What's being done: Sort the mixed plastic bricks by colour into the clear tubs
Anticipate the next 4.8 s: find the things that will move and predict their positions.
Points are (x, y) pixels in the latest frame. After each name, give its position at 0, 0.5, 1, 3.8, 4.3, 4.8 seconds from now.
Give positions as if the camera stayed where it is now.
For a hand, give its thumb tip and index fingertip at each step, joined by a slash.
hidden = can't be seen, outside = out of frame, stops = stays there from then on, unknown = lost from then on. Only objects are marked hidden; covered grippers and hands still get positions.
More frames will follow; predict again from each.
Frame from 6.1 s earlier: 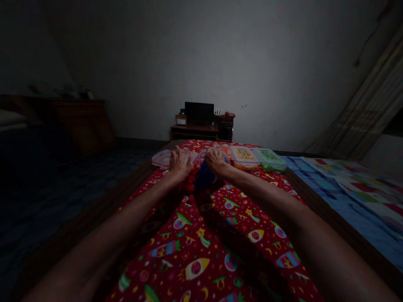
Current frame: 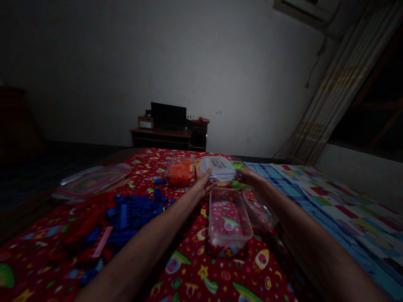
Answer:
blue-rimmed lid with label: (217, 166) (218, 160) (147, 119) (98, 177) stops
clear blue-rimmed lid: (220, 174) (220, 171) (135, 124) (77, 195) hidden hidden
clear tub for yellow bricks: (213, 180) (213, 180) (213, 180) (192, 162) (86, 200) (79, 208)
clear tub for green bricks: (239, 179) (239, 179) (239, 179) hidden hidden (163, 191)
left hand: (212, 167)/(212, 171) (215, 164)/(213, 163) (127, 147)/(126, 144) (185, 152)/(188, 151) (46, 182)/(73, 176) (27, 191)/(51, 174)
right hand: (234, 170)/(234, 174) (239, 164)/(242, 170) (229, 168)/(232, 177) unknown

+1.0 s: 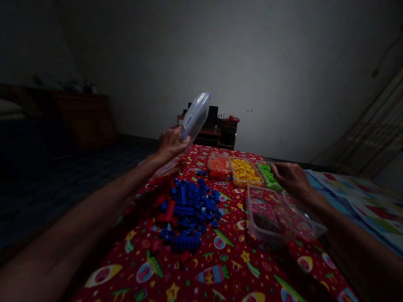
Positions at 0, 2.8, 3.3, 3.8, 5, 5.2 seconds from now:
blue-rimmed lid with label: (196, 117) (156, 163) stops
clear blue-rimmed lid: (200, 122) (164, 172) hidden hidden hidden hidden
clear tub for yellow bricks: (245, 173) (239, 157) (171, 175) (167, 180) (170, 173) (165, 184)
clear tub for green bricks: (269, 176) hidden hidden (211, 179) (210, 182) (204, 180)
left hand: (187, 141)/(186, 138) (235, 148)/(234, 147) (157, 160)/(161, 159) (146, 165)/(151, 156) (188, 195)/(196, 184) (192, 199)/(202, 186)

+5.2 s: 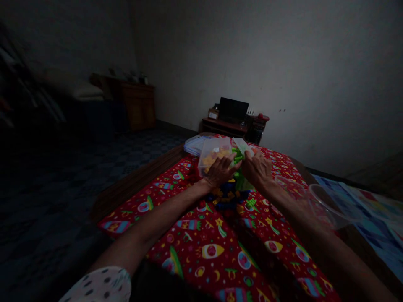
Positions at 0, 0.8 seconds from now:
left hand: (233, 170)/(242, 162) (227, 157)/(234, 141)

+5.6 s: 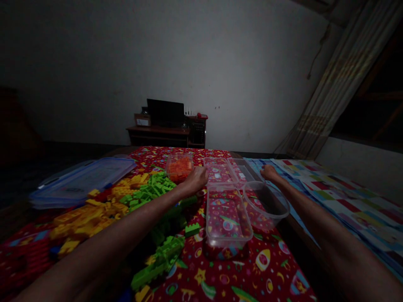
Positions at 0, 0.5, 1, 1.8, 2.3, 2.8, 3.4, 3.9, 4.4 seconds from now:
left hand: (206, 174)/(207, 177) (147, 166)/(155, 167) (88, 182)/(109, 178) (33, 135)/(71, 135) outside unknown
right hand: (259, 170)/(254, 170) (193, 165)/(197, 168) (191, 168)/(190, 166) (85, 147)/(95, 146) (28, 177)/(37, 172) (57, 206)/(74, 216) (127, 226)/(138, 239) (190, 174)/(190, 177) unknown

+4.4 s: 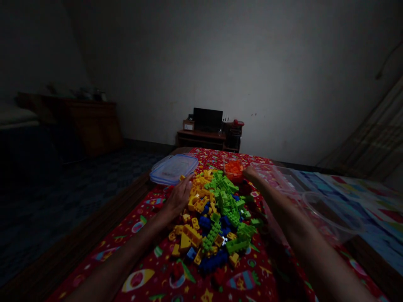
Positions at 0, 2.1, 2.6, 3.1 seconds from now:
left hand: (191, 183)/(195, 175) (222, 187)/(224, 180) (224, 191)/(227, 183) (188, 184)/(190, 176)

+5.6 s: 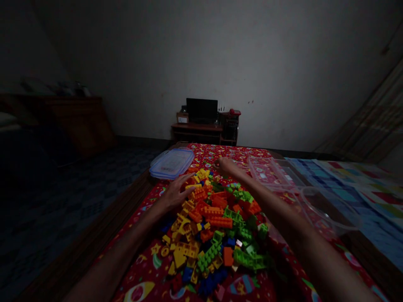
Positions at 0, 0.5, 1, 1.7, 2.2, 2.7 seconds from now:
heap of mixed plastic bricks: (213, 225) (202, 222) (211, 230) (214, 231) (215, 224) (215, 202)
left hand: (194, 187)/(194, 176) (175, 185)/(178, 180) (199, 175)/(199, 172) (162, 274)/(159, 220) (203, 244)/(182, 200) (218, 206)/(201, 172)

